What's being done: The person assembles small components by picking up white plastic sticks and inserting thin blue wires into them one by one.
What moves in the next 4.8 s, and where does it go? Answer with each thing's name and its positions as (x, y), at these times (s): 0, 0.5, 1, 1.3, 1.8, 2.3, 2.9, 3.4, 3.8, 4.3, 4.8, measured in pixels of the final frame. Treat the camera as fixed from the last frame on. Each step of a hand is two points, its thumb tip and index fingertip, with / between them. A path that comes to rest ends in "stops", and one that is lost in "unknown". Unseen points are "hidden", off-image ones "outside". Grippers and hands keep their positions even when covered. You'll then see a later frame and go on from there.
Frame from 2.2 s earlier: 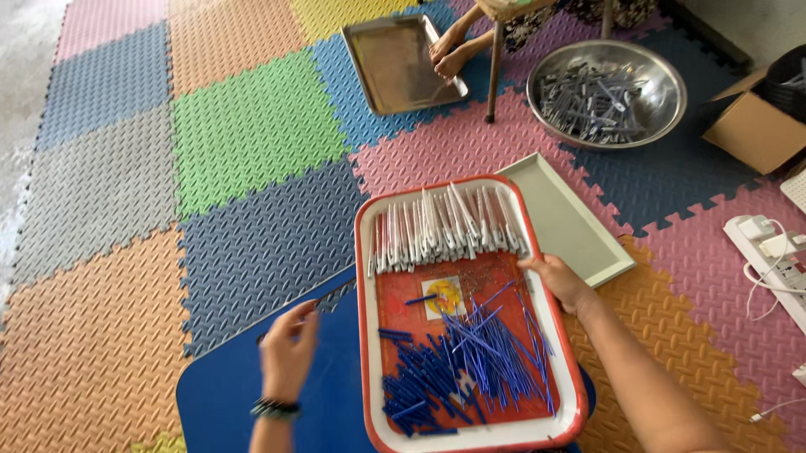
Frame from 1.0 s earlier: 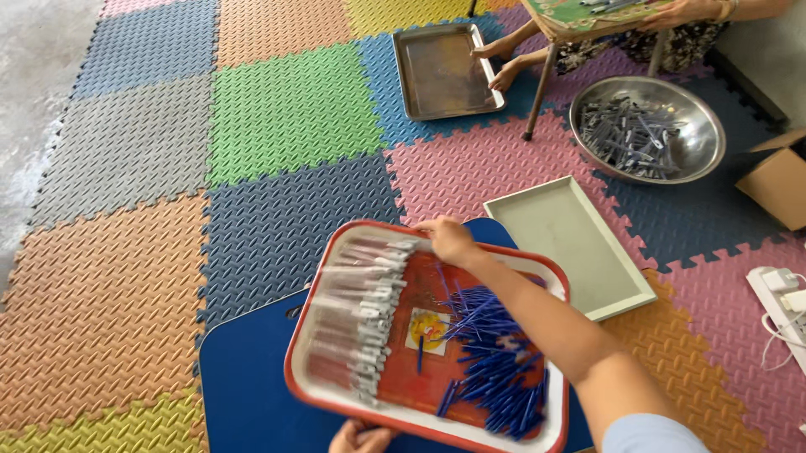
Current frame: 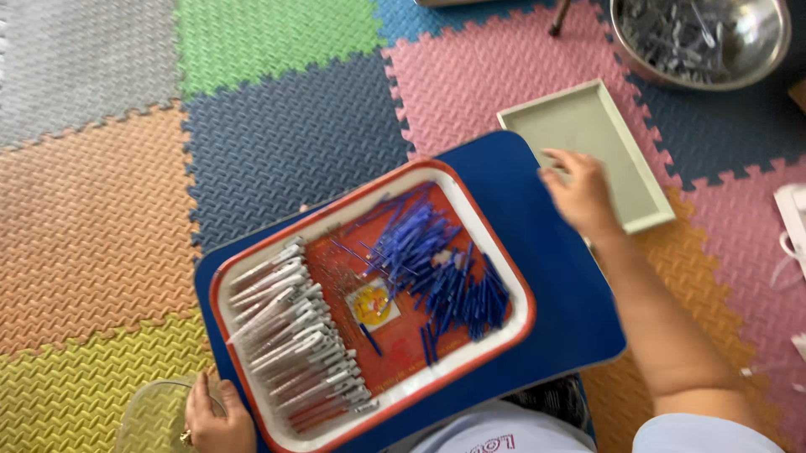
red and white tray: (371, 306) (268, 305) (269, 345) (230, 308) (249, 317) (376, 312) outside stops
blue lap table: (409, 302) (308, 283) (310, 326) (280, 296) (301, 306) (445, 429) stops
left hand: (223, 381)/(199, 373) (95, 414)/(105, 388) (129, 434)/(117, 418) (112, 439)/(117, 420) (151, 431)/(148, 415) (225, 369)/(220, 348) (374, 451)/(379, 443) outside outside outside outside
right hand: (541, 171)/(542, 151) (523, 204)/(515, 180) (522, 253)/(487, 225) (599, 172)/(596, 168) (517, 187)/(520, 174) (638, 248)/(643, 249) outside outside outside outside outside

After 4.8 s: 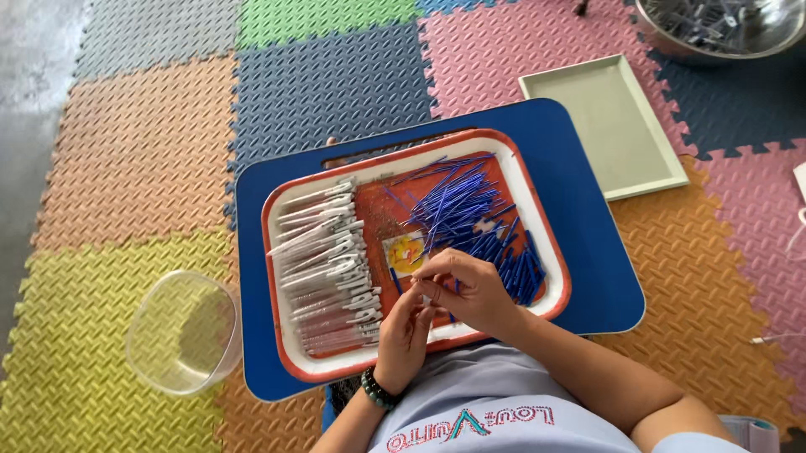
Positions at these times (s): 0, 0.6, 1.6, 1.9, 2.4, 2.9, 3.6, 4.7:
white and clear pen barrel: (421, 310) (432, 314) (417, 302) (420, 301) (420, 302) (414, 298) (417, 293) (428, 301)
thin blue ink refill: hidden hidden (441, 208) (456, 205) (425, 251) hidden hidden hidden
left hand: (428, 312)/(424, 283) (431, 312)/(428, 285) (419, 303)/(407, 279) (420, 303)/(410, 279) (423, 305)/(413, 280) (411, 302)/(403, 277) (414, 299)/(407, 271) (425, 303)/(427, 278)
right hand: (420, 284)/(417, 277) (433, 289)/(431, 285) (439, 183)/(446, 187) (460, 160)/(468, 175) (422, 207)/(430, 209) (455, 200)/(457, 198) (489, 204)/(493, 202) (437, 242)/(435, 238)

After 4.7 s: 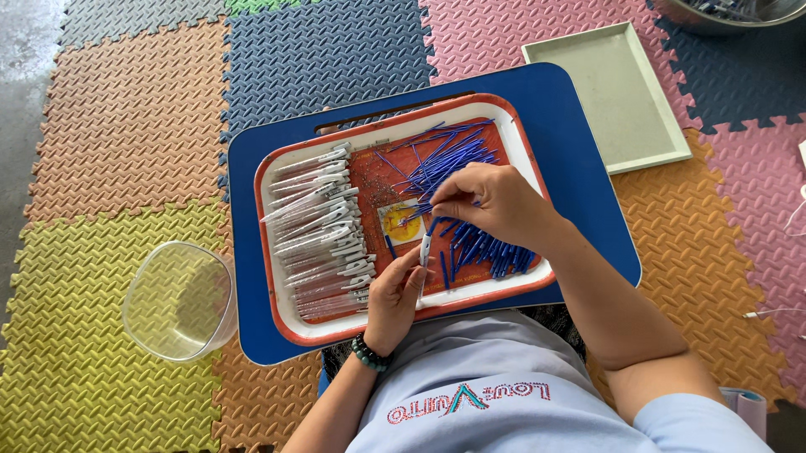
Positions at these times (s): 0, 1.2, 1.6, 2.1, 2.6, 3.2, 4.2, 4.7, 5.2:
white and clear pen barrel: (423, 267) (415, 262) (417, 263) (410, 260) (118, 299) (194, 282) stops
short dark blue pen plunger: (432, 226) (419, 225) (421, 224) (413, 220) (105, 266) hidden hidden hidden hidden
left hand: (421, 270)/(423, 245) (414, 269)/(415, 249) (418, 268)/(418, 249) (410, 267)/(408, 248) (124, 310)/(112, 294) (330, 277)/(332, 270) (408, 265)/(409, 243) stops
right hand: (434, 205)/(432, 201) (418, 215)/(420, 224) (422, 217)/(426, 228) (417, 215)/(415, 220) (409, 219)/(411, 211) (411, 214)/(407, 211) (411, 224)/(411, 214) (415, 232)/(410, 230) (469, 175)/(479, 149)

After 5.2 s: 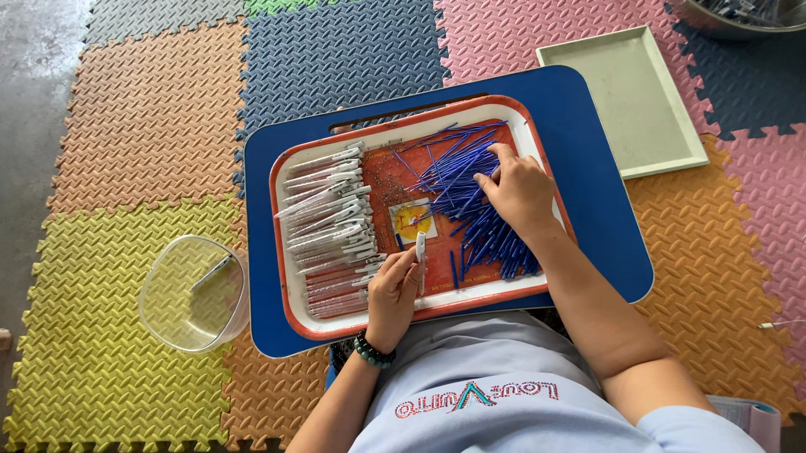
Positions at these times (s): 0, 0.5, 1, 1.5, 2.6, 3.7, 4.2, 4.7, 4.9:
white and clear pen barrel: (421, 262) (422, 265) (423, 265) (392, 264) (419, 265) stops
thin blue ink refill: hidden (458, 191) (425, 221) hidden hidden hidden hidden hidden hidden
short dark blue pen plunger: (399, 243) (399, 243) (399, 243) (402, 242) (419, 216) (419, 223) stops
left hand: (419, 265)/(419, 243) (420, 268)/(420, 245) (421, 268)/(421, 246) (392, 269)/(388, 247) (419, 269)/(417, 248) stops
right hand: (480, 177)/(491, 152) (467, 171)/(473, 140) (430, 199)/(428, 176) (399, 249)/(409, 237) (420, 221)/(418, 196) (420, 210)/(415, 203) (415, 218)/(414, 221) (413, 225)/(417, 230) (414, 226)/(418, 229)

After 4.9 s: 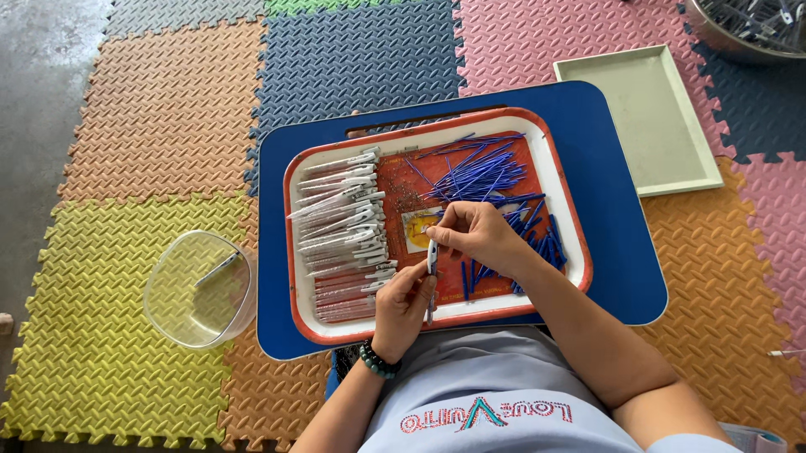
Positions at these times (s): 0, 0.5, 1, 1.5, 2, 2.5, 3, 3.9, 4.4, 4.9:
white and clear pen barrel: (431, 274) (431, 274) (429, 276) (297, 261) (362, 270) (186, 280) (213, 279) stops
short dark blue pen plunger: (435, 237) (434, 236) (435, 238) (277, 218) (327, 234) hidden hidden hidden hidden hidden
left hand: (427, 277)/(428, 258) (426, 277)/(427, 258) (425, 278)/(428, 259) (298, 265)/(293, 248) (361, 278)/(314, 227) (214, 274)/(167, 250) (330, 251)/(337, 236) (421, 274)/(425, 258) stops
right hand: (429, 235)/(432, 237) (431, 232)/(437, 244) (432, 226)/(434, 244) (405, 249)/(406, 246) (396, 253)/(402, 248) (397, 246)/(406, 245) (411, 259)/(416, 252) (432, 210)/(434, 194) (429, 224)/(429, 211) (482, 181)/(498, 165)

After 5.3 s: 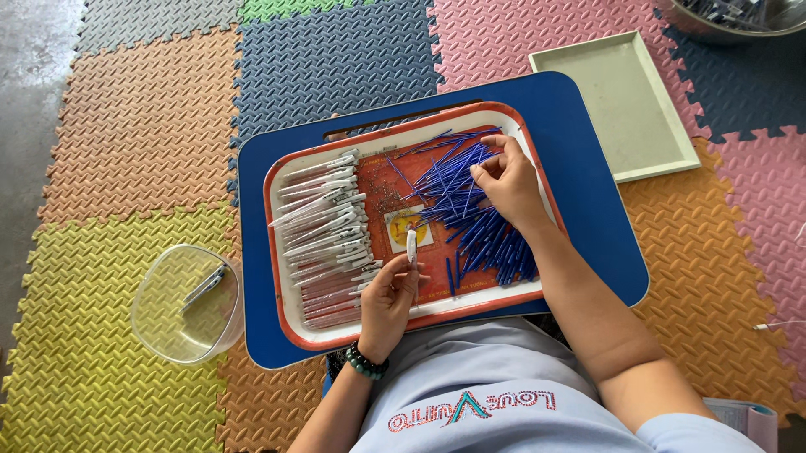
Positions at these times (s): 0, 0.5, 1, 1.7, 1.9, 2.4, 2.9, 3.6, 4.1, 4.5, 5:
thin blue ink refill: (471, 193) (468, 196) (468, 205) (466, 205) (466, 205) (466, 205) (465, 192) (429, 217) hidden hidden hidden
short dark blue pen plunger: hidden hidden hidden hidden hidden hidden (450, 281) (450, 281) (451, 280) (446, 254) (444, 229)
right hand: (475, 170)/(481, 143) (470, 175)/(472, 154) (466, 183)/(466, 162) (464, 187)/(463, 164) (464, 188)/(463, 165) (463, 188)/(462, 166) (471, 171)/(469, 146) (429, 201)/(427, 177) (442, 279)/(460, 261) (443, 259)/(445, 253) (451, 246)/(436, 216)

